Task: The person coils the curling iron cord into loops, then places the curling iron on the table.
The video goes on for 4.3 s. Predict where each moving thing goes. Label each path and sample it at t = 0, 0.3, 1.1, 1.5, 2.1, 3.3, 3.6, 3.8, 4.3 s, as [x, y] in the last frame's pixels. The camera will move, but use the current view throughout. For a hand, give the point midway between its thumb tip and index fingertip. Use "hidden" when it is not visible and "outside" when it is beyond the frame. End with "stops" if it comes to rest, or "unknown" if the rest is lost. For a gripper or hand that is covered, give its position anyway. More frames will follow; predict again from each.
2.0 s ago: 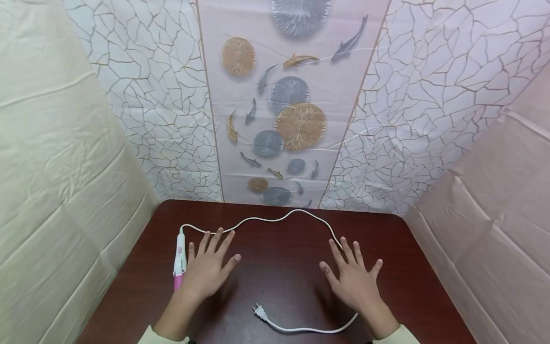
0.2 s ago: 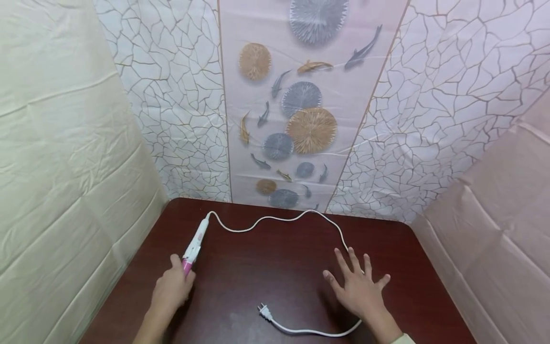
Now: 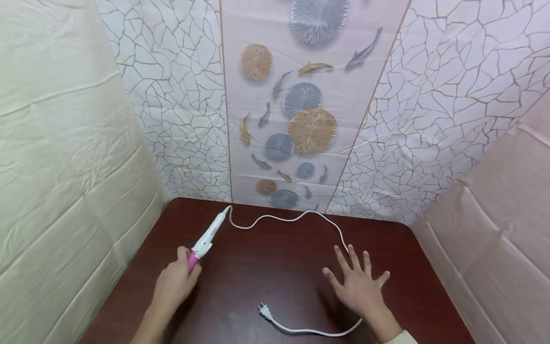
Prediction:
white and pink curling iron with cord: [200, 248] [217, 244] [249, 244] [257, 246] [260, 243] stops
left hand: [200, 259] [217, 254] [244, 250] [252, 252] [257, 250] [258, 254] [257, 252] [261, 246] [261, 247]
right hand: [335, 256] [330, 249] [311, 219] [303, 231] [309, 245] [316, 241] stops

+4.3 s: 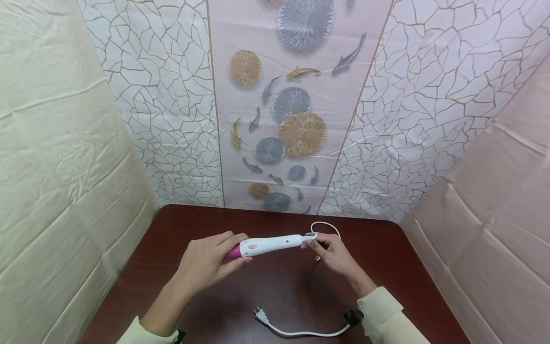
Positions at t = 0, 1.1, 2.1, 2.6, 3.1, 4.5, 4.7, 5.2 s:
right hand: [310, 243] [303, 272] [318, 227] [314, 232] [313, 246] [293, 261] [296, 268] [310, 258]

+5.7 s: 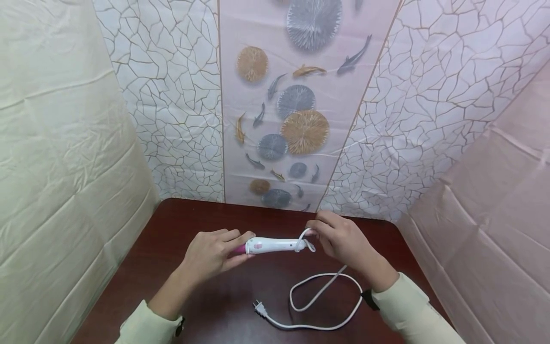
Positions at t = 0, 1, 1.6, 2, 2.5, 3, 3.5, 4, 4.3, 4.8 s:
white and pink curling iron with cord: [259, 246] [261, 249] [263, 245] [261, 240] [257, 238] [262, 244] [266, 251] [269, 251] [268, 248] [264, 242]
left hand: [258, 245] [261, 247] [263, 243] [260, 239] [256, 238] [261, 244] [265, 250] [269, 249] [268, 245] [264, 240]
right hand: [314, 227] [319, 220] [309, 242] [306, 257] [311, 256] [317, 240] [320, 218] [316, 219] [310, 226] [308, 252]

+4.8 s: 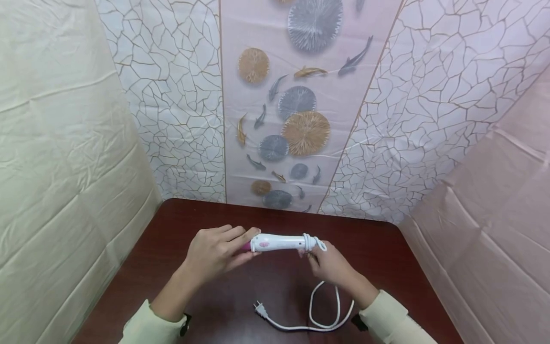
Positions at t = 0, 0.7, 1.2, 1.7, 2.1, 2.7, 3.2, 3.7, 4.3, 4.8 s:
right hand: [309, 253] [310, 270] [320, 254] [319, 236] [318, 232] [312, 229] [310, 235] [313, 243] [311, 264] [308, 272]

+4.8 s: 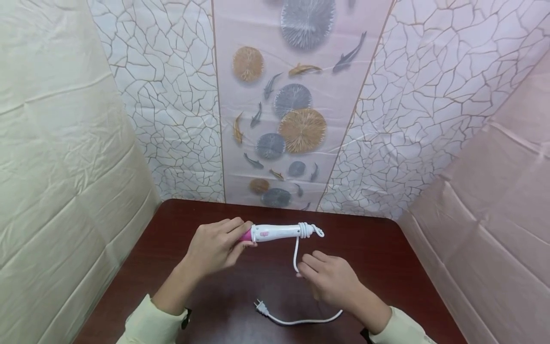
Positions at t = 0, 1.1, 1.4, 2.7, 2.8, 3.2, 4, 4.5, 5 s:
white and pink curling iron with cord: [264, 233] [271, 245] [271, 248] [269, 244] [268, 243] [268, 239] [267, 236] [269, 240] [274, 249]
left hand: [259, 233] [265, 243] [265, 246] [263, 241] [263, 239] [262, 237] [263, 235] [263, 239] [270, 247]
right hand: [305, 268] [318, 224] [317, 222] [315, 249] [314, 254] [310, 269] [312, 279] [320, 258] [328, 228]

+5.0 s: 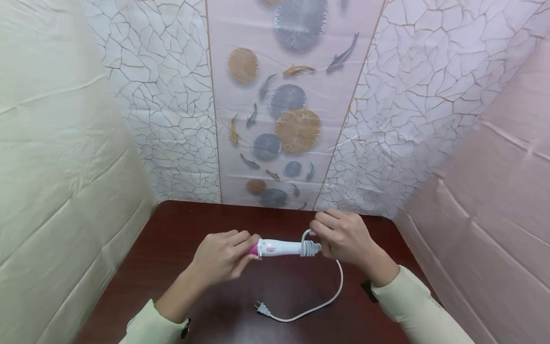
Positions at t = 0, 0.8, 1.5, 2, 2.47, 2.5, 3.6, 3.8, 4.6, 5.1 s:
white and pink curling iron with cord: [271, 248] [270, 246] [263, 234] [259, 229] [262, 234] [263, 235] [271, 247] [270, 244] [261, 229] [257, 225]
left hand: [266, 246] [265, 244] [258, 235] [255, 230] [258, 236] [258, 237] [267, 246] [266, 244] [257, 231] [252, 229]
right hand: [324, 226] [309, 234] [306, 240] [294, 261] [310, 260] [311, 258] [308, 223] [305, 229] [300, 245] [300, 256]

